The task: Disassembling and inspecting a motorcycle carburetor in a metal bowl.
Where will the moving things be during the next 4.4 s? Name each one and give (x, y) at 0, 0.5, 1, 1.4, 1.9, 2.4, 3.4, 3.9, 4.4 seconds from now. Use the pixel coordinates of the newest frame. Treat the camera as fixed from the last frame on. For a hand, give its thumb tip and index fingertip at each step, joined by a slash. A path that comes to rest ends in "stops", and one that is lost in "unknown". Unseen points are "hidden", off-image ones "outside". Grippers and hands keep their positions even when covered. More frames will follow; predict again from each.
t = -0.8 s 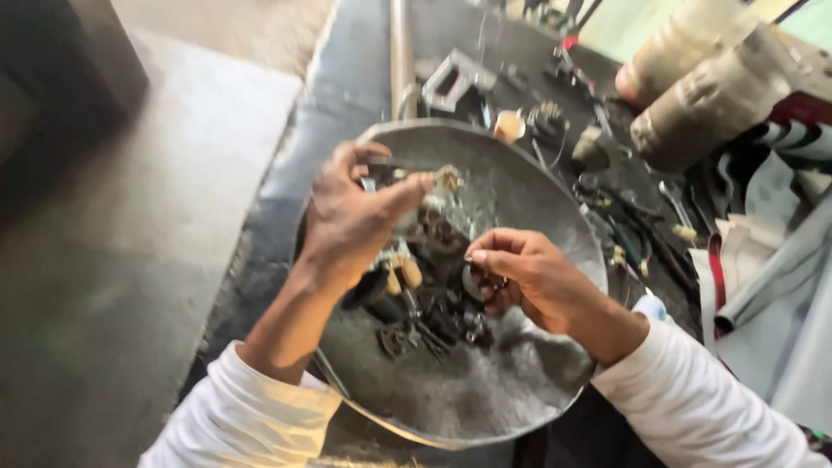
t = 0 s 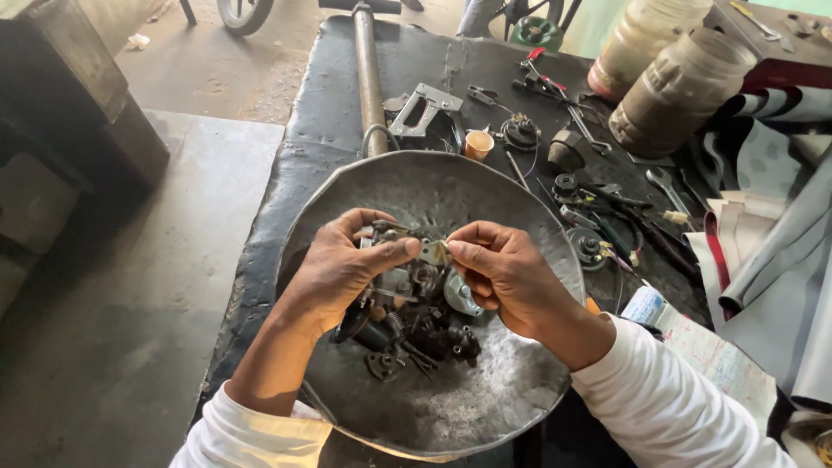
carburetor body with metal bracket: (397, 254) (376, 237) (373, 238) (370, 233) (379, 236) (385, 243) (393, 236) (400, 239) (405, 241)
small metal screw: (443, 243) hidden hidden hidden (518, 282) (522, 289) hidden hidden hidden
left hand: (412, 241)/(399, 224) (387, 217)/(367, 204) (388, 216)/(361, 200) (385, 217)/(360, 200) (394, 220)/(368, 202) (404, 230)/(378, 210) (412, 233)/(391, 202) (420, 247)/(400, 208) (426, 244)/(403, 216)
right hand: (456, 243)/(454, 247) (434, 315)/(432, 308) (448, 330)/(431, 311) (464, 282)/(464, 277) (530, 281)/(530, 266) (536, 293)/(532, 272) (502, 350)/(483, 332) (506, 353)/(484, 334) (491, 343)/(489, 326)

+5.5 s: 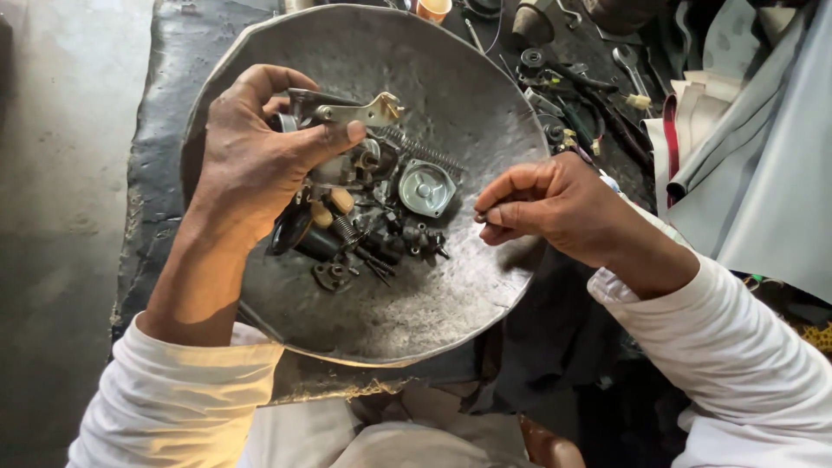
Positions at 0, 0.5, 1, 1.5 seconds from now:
small metal screw: (480, 217) (470, 202) (401, 120) (379, 121)
left hand: (357, 125)/(319, 89) (363, 129)/(330, 93) (375, 127)/(339, 95) (375, 133)/(339, 98)
right hand: (494, 215)/(481, 213) (488, 198)/(474, 193) (410, 132)/(407, 113) (390, 133)/(384, 115)

